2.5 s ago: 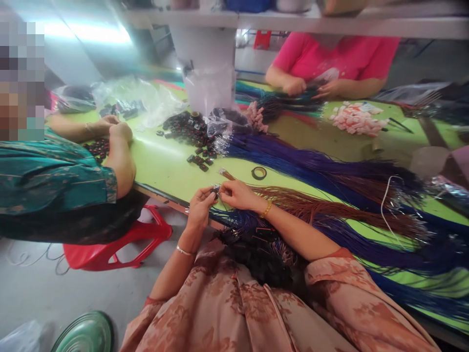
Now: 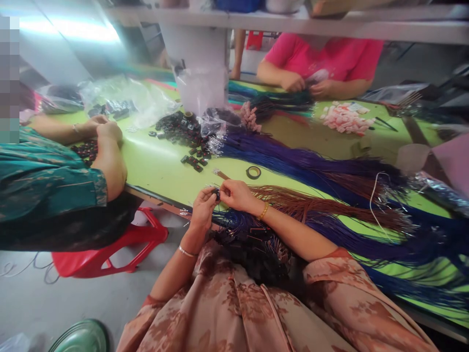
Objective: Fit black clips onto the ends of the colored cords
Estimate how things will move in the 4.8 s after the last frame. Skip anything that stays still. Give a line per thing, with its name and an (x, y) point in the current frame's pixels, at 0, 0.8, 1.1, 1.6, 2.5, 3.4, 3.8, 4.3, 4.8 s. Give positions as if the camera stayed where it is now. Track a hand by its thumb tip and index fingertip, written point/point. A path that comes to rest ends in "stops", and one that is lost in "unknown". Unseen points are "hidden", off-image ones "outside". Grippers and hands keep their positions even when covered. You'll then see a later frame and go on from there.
small bunch of blue cords: (237, 219) (238, 220) (237, 219) (220, 221) (234, 220) (234, 221) (234, 221) (233, 222) (234, 215)
left hand: (217, 195)/(213, 190) (217, 195)/(213, 190) (218, 195)/(214, 190) (265, 240)/(274, 229) unknown
right hand: (222, 194)/(222, 195) (222, 194)/(221, 196) (223, 191)/(223, 194) (213, 212)/(215, 212) (211, 189)/(211, 189) (215, 192)/(217, 196) (214, 192)/(217, 197) (213, 195)/(214, 200) (225, 189)/(225, 190)

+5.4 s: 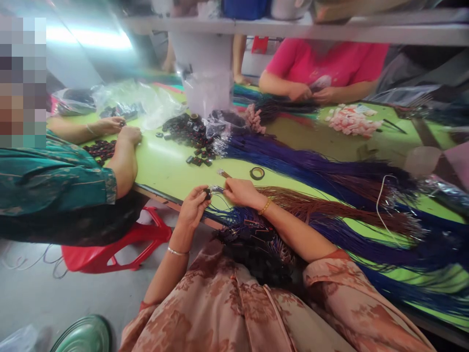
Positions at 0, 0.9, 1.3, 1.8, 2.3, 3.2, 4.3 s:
black clip: (207, 194) (213, 193) (214, 193) (214, 193) (216, 195) stops
left hand: (207, 193)/(206, 187) (212, 192)/(211, 185) (212, 192)/(212, 185) (214, 192)/(212, 187) stops
right hand: (227, 189)/(228, 189) (220, 191)/(222, 193) (221, 193)/(223, 197) (222, 196)/(222, 197) (221, 195)/(222, 198) (228, 172)/(227, 174) (223, 192)/(224, 193)

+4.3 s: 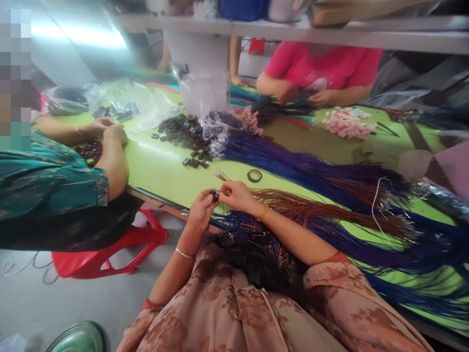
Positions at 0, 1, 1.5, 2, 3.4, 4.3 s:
small bunch of blue cords: (236, 220) (239, 219) (236, 230) (234, 222) stops
left hand: (214, 196)/(212, 191) (282, 262)/(285, 244) (210, 185)/(213, 174) (196, 170)/(199, 171) (204, 193)/(204, 186) (208, 197)/(204, 193)
right hand: (220, 195)/(221, 196) (219, 205)/(219, 208) (209, 208)/(208, 209) (210, 192)/(212, 192) (210, 194)/(217, 201) (210, 199)/(213, 204)

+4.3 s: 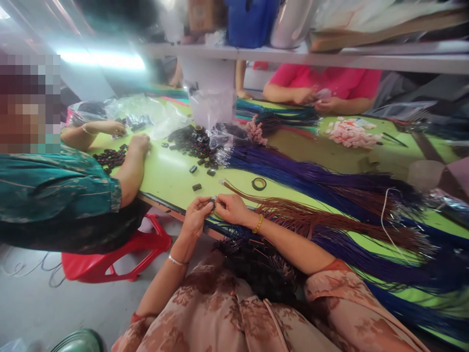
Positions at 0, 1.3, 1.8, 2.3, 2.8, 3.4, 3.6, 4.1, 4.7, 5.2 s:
left hand: (214, 204)/(210, 200) (214, 202)/(213, 197) (215, 202)/(214, 197) (217, 202)/(214, 199) (219, 203)/(216, 199) (218, 202)/(216, 198) (219, 202)/(216, 198) (218, 201)/(216, 196) (221, 203)/(218, 198) (223, 204)/(220, 200)
right hand: (216, 206)/(218, 211) (222, 201)/(223, 205) (223, 202)/(226, 207) (223, 205)/(223, 207) (234, 187)/(233, 189) (232, 184)/(231, 185) (223, 185)/(222, 187) (226, 200)/(228, 203) stops

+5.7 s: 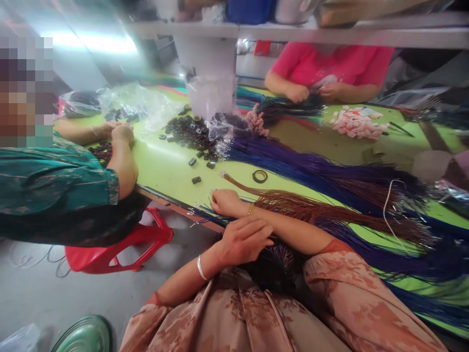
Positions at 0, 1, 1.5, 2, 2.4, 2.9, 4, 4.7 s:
black clip: (196, 180) (190, 184) (203, 192) (205, 193) (206, 193) (207, 196) (216, 196) (218, 197)
small bunch of blue cords: (224, 220) (236, 222) (237, 221) (237, 223) (237, 224) (235, 224) (242, 220) (241, 224)
left hand: (265, 241)/(273, 232) (191, 185)/(190, 179) (202, 191)/(201, 186) (204, 194)/(202, 187) (208, 195)/(204, 187) (209, 197)/(205, 189) (216, 196)/(214, 191) (219, 198)/(217, 192)
right hand: (214, 204)/(217, 205) (213, 194)/(214, 196) (211, 192)/(212, 194) (213, 194)/(215, 198) (213, 194)/(215, 199) (212, 197)/(213, 201) (228, 196)/(227, 197) (223, 201)/(223, 201)

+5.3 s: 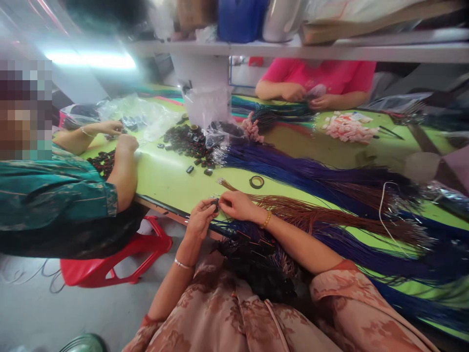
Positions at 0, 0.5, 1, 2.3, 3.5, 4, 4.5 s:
left hand: (217, 205)/(215, 201) (216, 205)/(214, 200) (216, 204)/(215, 199) (221, 204)/(219, 197) (289, 277)/(283, 246) (288, 274)/(282, 249) (284, 269)/(283, 248)
right hand: (223, 202)/(223, 204) (236, 187)/(236, 187) (233, 184)/(233, 185) (226, 203)/(228, 205) (227, 220)/(227, 219) (225, 216)/(224, 215) (227, 213)/(227, 212)

